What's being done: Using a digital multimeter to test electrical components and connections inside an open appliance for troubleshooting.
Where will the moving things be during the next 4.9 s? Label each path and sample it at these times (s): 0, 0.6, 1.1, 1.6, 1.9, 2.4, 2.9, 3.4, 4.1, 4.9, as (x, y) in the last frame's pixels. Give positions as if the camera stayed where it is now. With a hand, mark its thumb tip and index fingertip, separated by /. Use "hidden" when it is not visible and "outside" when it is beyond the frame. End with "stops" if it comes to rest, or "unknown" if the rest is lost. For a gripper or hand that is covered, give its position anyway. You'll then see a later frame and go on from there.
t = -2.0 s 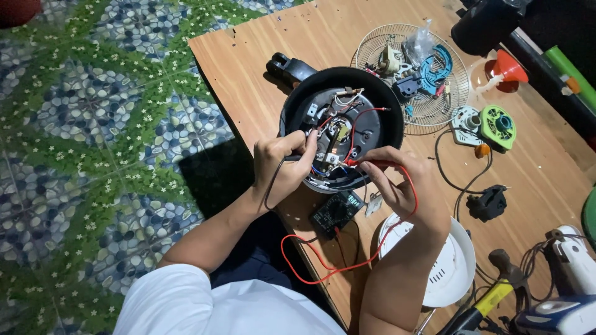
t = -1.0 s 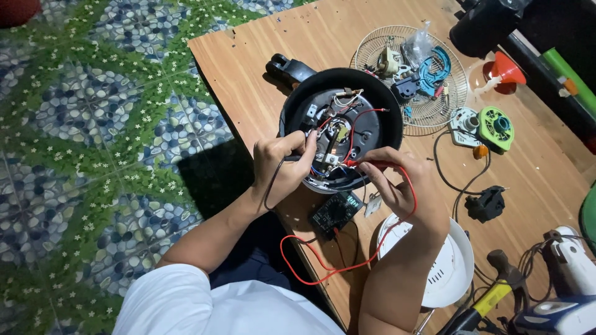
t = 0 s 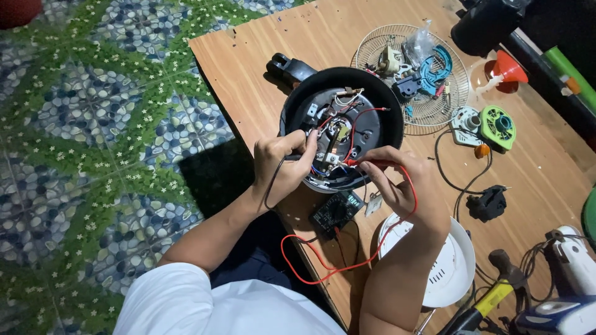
red multimeter test probe: (362, 162) (363, 162) (361, 164) (371, 160) (377, 156) (375, 163) stops
black multimeter test probe: (294, 157) (293, 158) (292, 160) (271, 152) (287, 157) (292, 156) stops
left hand: (313, 131)/(300, 163) (313, 131)/(299, 164) (310, 132)/(298, 164) (293, 121)/(280, 157) (308, 126)/(293, 161) (312, 129)/(298, 159) (317, 131)/(299, 159) stops
right hand: (365, 167)/(361, 158) (366, 168)/(361, 160) (364, 167)/(360, 159) (382, 163)/(376, 156) (385, 161)/(378, 155) (385, 169)/(379, 160) stops

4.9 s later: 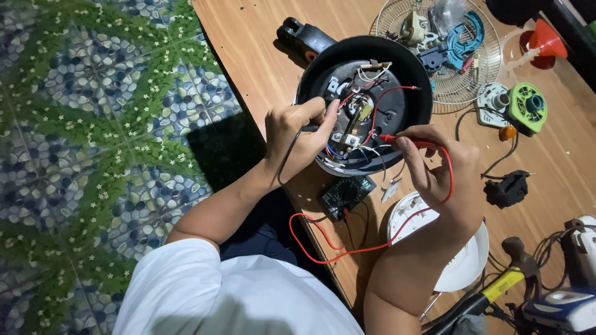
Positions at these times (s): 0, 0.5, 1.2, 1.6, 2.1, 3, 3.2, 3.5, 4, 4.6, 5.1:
red multimeter test probe: (398, 140) (397, 139) (396, 140) (396, 140) (403, 136) (411, 129) (410, 128) (410, 129) (412, 124) stops
black multimeter test probe: (311, 128) (310, 128) (310, 128) (309, 128) (304, 126) (327, 102) stops
left hand: (335, 101)/(314, 135) (334, 100)/(315, 134) (334, 99)/(315, 134) (333, 100)/(312, 134) (330, 99)/(315, 125) (349, 77)/(334, 102) stops
right hand: (408, 145)/(403, 135) (407, 144)/(402, 133) (405, 145)/(400, 134) (405, 145)/(401, 134) (412, 135)/(412, 130) (416, 131)/(417, 125) (415, 132)/(416, 124) (414, 130)/(416, 126) (418, 126)/(418, 121) stops

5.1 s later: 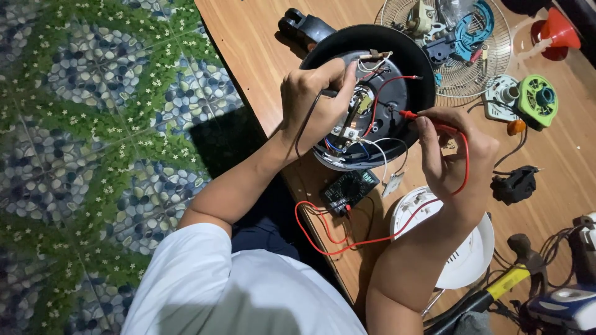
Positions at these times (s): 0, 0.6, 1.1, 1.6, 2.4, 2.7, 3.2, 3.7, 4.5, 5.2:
red multimeter test probe: (417, 117) (418, 117) (417, 118) (418, 118) (418, 117) (418, 118) (417, 118) (418, 118) (419, 117) (350, 115)
black multimeter test probe: (330, 93) (331, 93) (331, 93) (331, 93) (331, 92) (331, 92) (323, 81) (327, 82) (327, 79) (325, 70)
left hand: (351, 64)/(339, 94) (352, 66)/(339, 94) (353, 65)/(340, 91) (354, 66)/(344, 92) (353, 65)/(341, 92) (353, 65)/(339, 93) (350, 49)/(337, 80) (352, 50)/(339, 81) (352, 47)/(339, 76) (350, 41)/(333, 70)
right hand: (424, 120)/(425, 114) (425, 120)/(425, 115) (424, 119)/(425, 113) (425, 120)/(425, 115) (425, 120)/(425, 115) (424, 121)/(425, 115) (424, 121)/(425, 115) (425, 121)/(427, 115) (424, 120)/(425, 114) (347, 119)/(349, 110)

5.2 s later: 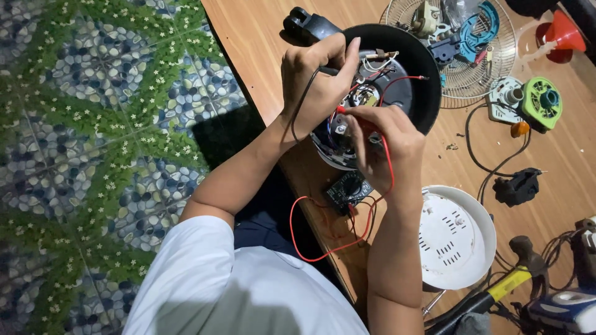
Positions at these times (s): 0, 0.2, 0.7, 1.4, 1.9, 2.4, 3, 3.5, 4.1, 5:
red multimeter test probe: (353, 114) (355, 115) (363, 113) (360, 112) (379, 107) (424, 98) (433, 94) (442, 96) stops
black multimeter test probe: (330, 71) (331, 70) (331, 71) (309, 86) (306, 103) (307, 102) (307, 101) (307, 101) (307, 101) (338, 78)
left hand: (354, 42)/(337, 70) (356, 43)/(339, 71) (355, 42)/(338, 71) (336, 57)/(321, 90) (333, 69)/(309, 107) (332, 72)/(317, 105) (329, 72)/(315, 103) (331, 71)/(316, 103) (330, 72)/(319, 104) (380, 45)/(367, 64)
right hand: (350, 119)/(352, 110) (356, 120)/(359, 112) (368, 116)/(371, 110) (367, 116)/(370, 110) (391, 107)/(386, 102) (426, 100)/(428, 95) (438, 100)/(442, 94) (449, 102)/(452, 99) stops

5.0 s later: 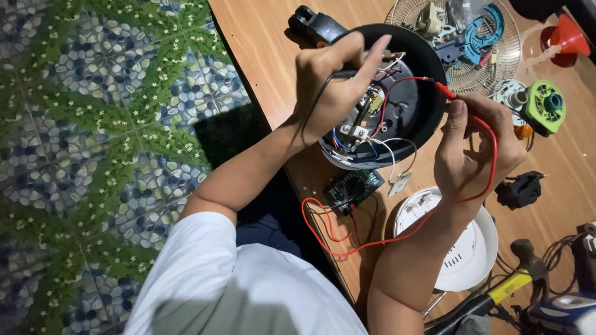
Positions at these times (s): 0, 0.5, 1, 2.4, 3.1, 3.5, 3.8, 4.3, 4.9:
red multimeter test probe: (452, 96) (452, 93) (455, 94) (408, 127) (402, 135) (391, 139) (385, 140) stops
black multimeter test probe: (346, 74) (371, 53) (380, 61) (320, 97) (317, 123) stops
left hand: (390, 41)/(376, 61) (411, 35)/(383, 59) (421, 47)/(390, 67) (356, 78)/(335, 103) (342, 105)/(323, 126) stops
right hand: (458, 102)/(464, 99) (460, 101)/(465, 96) (462, 99)/(465, 97) (413, 126)/(417, 125) (406, 128)/(409, 129) (394, 137)/(397, 134) (384, 142)/(388, 135) stops

